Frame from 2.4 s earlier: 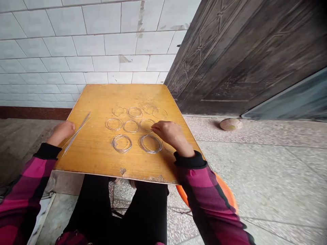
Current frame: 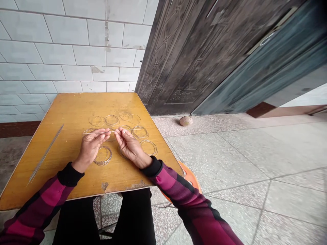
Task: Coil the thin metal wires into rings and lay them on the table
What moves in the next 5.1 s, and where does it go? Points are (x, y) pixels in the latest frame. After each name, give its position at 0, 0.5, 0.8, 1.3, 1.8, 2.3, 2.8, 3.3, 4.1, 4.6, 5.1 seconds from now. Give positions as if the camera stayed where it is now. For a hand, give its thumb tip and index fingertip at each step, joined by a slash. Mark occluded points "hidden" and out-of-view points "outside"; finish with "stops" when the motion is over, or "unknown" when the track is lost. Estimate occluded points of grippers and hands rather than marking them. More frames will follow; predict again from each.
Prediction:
thin silver metal wire: (108, 132) (113, 133) (114, 142) (113, 151) (112, 159) (116, 167) (113, 176) (113, 167) (116, 150) stops
left hand: (106, 134)/(106, 131) (99, 134)/(100, 134) (86, 129)/(95, 139) (95, 135)/(96, 138) (102, 140)/(104, 143) (109, 150)/(111, 157) (115, 164)/(114, 174) (116, 165)/(116, 170) (107, 145)/(107, 146) (108, 147)/(107, 149) (110, 147)/(107, 151)
right hand: (120, 130)/(121, 129) (129, 123)/(129, 125) (138, 120)/(132, 131) (138, 130)/(136, 143) (122, 142)/(118, 147) (121, 155)/(117, 152) (119, 173)/(118, 163) (117, 161)/(114, 155) (113, 170)/(113, 127) (113, 164)/(115, 131) (111, 169)/(112, 131)

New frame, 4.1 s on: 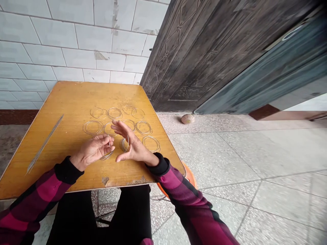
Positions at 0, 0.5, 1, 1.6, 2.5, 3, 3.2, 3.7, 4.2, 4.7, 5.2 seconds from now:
thin silver metal wire: (119, 145) (122, 143) (120, 144) (119, 142) (118, 144) (119, 144) (117, 147) (116, 153) (117, 148) (114, 151) (113, 151)
left hand: (110, 139)/(109, 140) (111, 141)/(109, 144) (113, 142)/(110, 146) (110, 139)/(109, 142) (110, 139)/(110, 143) (108, 138)/(107, 142) (111, 140)/(109, 143) (114, 145)/(110, 151) (115, 145)/(113, 141) (111, 145)/(112, 146) (112, 145)/(112, 145)
right hand: (115, 165)/(117, 120) (116, 160)/(119, 125) (114, 164)/(117, 124) (118, 162)/(127, 117) (115, 164)/(120, 121) (121, 160)/(115, 126) (119, 141)/(112, 135) (114, 146)/(111, 146) (118, 140)/(119, 143) (115, 144)/(116, 144) (115, 144)/(115, 144)

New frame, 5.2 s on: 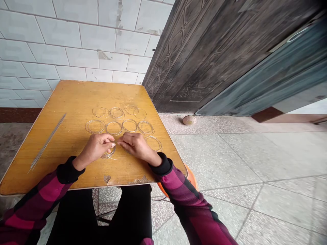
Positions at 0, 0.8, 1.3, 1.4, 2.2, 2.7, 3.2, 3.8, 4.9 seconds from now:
thin silver metal wire: (116, 150) (117, 145) (118, 144) (117, 144) (112, 144) (112, 147) (112, 148) (112, 147) (112, 143)
left hand: (114, 144)/(115, 144) (116, 136)/(118, 141) (110, 127)/(121, 142) (111, 128)/(120, 143) (110, 130)/(116, 139) (114, 133)/(118, 142) (113, 130)/(119, 142) (113, 129)/(119, 142) (110, 129)/(108, 130)

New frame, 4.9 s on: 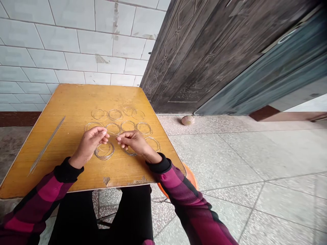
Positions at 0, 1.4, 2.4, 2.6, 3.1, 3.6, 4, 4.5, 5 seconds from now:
thin silver metal wire: (110, 145) (107, 146) (110, 147) (110, 147) (110, 146) (109, 146) (107, 145) (104, 148) (105, 146)
left hand: (108, 131)/(106, 132) (115, 141)/(116, 141) (117, 157)/(120, 136) (117, 156)/(120, 137) (116, 154)/(120, 135) (116, 152)/(116, 129) (107, 132)/(107, 136) (100, 128)/(101, 130) (107, 135)/(108, 135)
right hand: (117, 138)/(118, 143) (114, 147)/(112, 148) (115, 141)/(114, 141) (116, 142)/(115, 140) (115, 141)/(115, 140) (118, 139)/(115, 140) (117, 138)/(115, 139) (113, 141)/(112, 140) (114, 141)/(112, 141)

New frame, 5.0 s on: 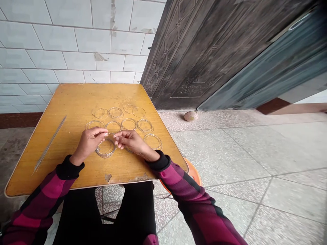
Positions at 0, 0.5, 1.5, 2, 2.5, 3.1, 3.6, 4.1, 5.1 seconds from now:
thin silver metal wire: (106, 144) (110, 145) (110, 145) (111, 146) (111, 144) (109, 146) (105, 154) (103, 158) (103, 151)
left hand: (107, 134)/(108, 133) (110, 136)/(112, 137) (108, 137)/(109, 141) (111, 138)/(111, 144) (108, 137)/(113, 136) (109, 135)/(111, 135) (104, 130)/(104, 128) (101, 165)/(101, 162) (92, 146)/(93, 150)
right hand: (114, 139)/(113, 139) (117, 139)/(111, 139) (114, 140)/(114, 142) (115, 140)/(118, 144) (118, 138)/(119, 142) (118, 139)/(118, 142) (112, 139)/(112, 140) (117, 137)/(116, 138) (111, 143)/(110, 145)

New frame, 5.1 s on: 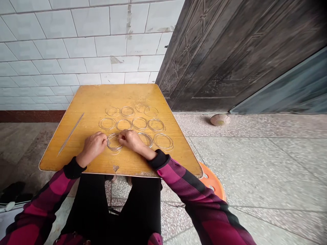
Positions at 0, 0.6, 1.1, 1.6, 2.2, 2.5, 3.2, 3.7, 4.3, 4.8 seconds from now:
left hand: (104, 139)/(105, 143) (106, 137)/(107, 138) (109, 136)/(111, 137) (111, 138)/(114, 140) (111, 132)/(118, 138) (108, 134)/(120, 139) (107, 133)/(110, 139) (107, 132)/(109, 138) (108, 133)/(114, 136) (115, 140)/(109, 124)

